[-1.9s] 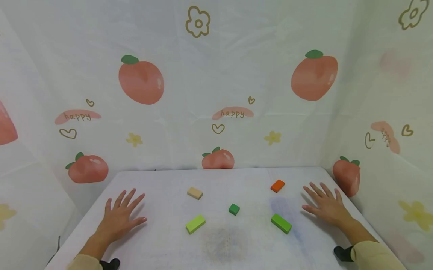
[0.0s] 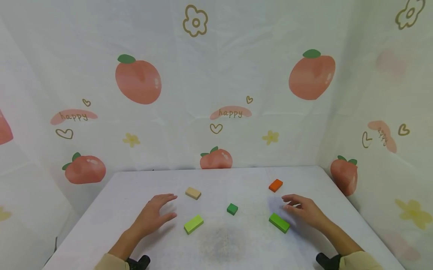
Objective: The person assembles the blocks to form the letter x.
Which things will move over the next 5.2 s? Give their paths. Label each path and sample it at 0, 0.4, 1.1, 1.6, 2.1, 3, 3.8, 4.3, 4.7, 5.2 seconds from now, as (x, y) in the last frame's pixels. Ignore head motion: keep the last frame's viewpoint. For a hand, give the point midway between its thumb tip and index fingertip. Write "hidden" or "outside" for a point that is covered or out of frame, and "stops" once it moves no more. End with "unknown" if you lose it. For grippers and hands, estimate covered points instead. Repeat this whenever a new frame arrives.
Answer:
long green block: (279, 223) (279, 223) (279, 223) (279, 223) (279, 223) (277, 221) (276, 220) (272, 218) (267, 212) (261, 207)
left hand: (173, 207) (182, 206) (198, 206) (208, 207) (217, 206) (229, 205) (231, 208) stops
right hand: (282, 204) (279, 204) (274, 206) (272, 211) (270, 216) (273, 223) (274, 224) (270, 220) (264, 216) (258, 210)

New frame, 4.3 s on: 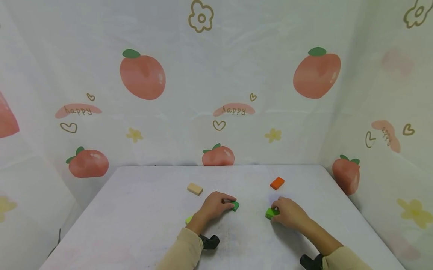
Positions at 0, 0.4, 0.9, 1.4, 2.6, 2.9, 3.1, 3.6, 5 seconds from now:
long green block: (273, 215) (268, 209) (263, 205) (258, 205) (245, 211) (243, 210) (243, 210) (243, 210) (246, 213)
left hand: (233, 205) (233, 205) (233, 205) (233, 205) (233, 204) (233, 204) (233, 204) (233, 205) (238, 218)
right hand: (272, 218) (265, 213) (260, 208) (254, 208) (240, 214) (238, 214) (238, 213) (238, 213) (253, 203)

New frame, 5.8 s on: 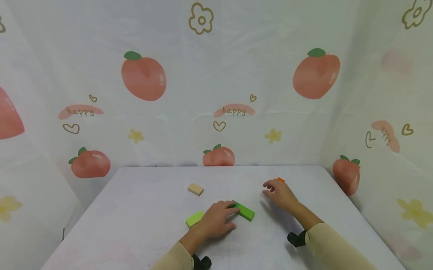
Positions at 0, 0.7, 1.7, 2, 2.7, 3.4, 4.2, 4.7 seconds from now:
orange block: (280, 181) (276, 184) (276, 186) (276, 186) (275, 188) (272, 189) (264, 187) (257, 190)
right hand: (262, 191) (271, 187) (272, 189) (272, 190) (273, 191) (269, 192) (261, 190) (254, 193)

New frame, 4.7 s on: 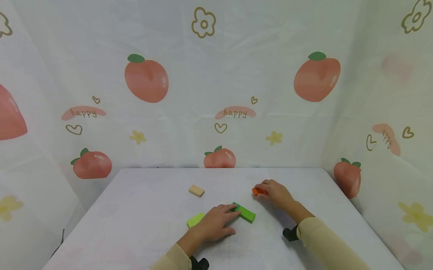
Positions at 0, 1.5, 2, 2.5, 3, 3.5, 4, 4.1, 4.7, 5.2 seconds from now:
orange block: (258, 191) (245, 201) (243, 200) (241, 200) stops
right hand: (255, 195) (240, 205) (240, 204) (240, 204) (239, 204) (239, 204) (242, 203) (242, 204) (238, 209) (237, 211)

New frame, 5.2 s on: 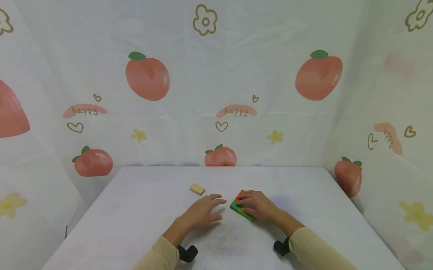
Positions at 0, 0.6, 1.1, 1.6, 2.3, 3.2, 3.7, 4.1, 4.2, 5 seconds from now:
long lime-yellow block: (196, 220) (196, 220) (196, 220) (196, 220) (201, 219) (206, 215) (210, 209) (214, 207) (216, 207) (227, 209)
left hand: (222, 211) (215, 212) (210, 215) (207, 217) (203, 220) (206, 217) (212, 211) (217, 208) (218, 208) (229, 209)

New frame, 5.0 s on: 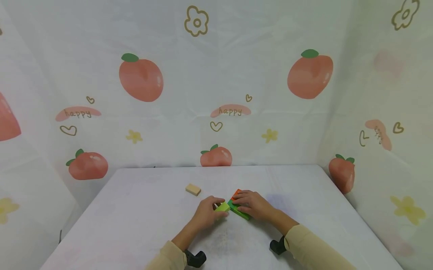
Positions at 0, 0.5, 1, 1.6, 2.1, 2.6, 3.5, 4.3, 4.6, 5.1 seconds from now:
left hand: (224, 209) (226, 213) (228, 214) (228, 215) (228, 215) (228, 213) (209, 196) (198, 194) stops
right hand: (233, 208) (233, 208) (233, 208) (233, 208) (233, 208) (232, 209) (228, 223) unknown

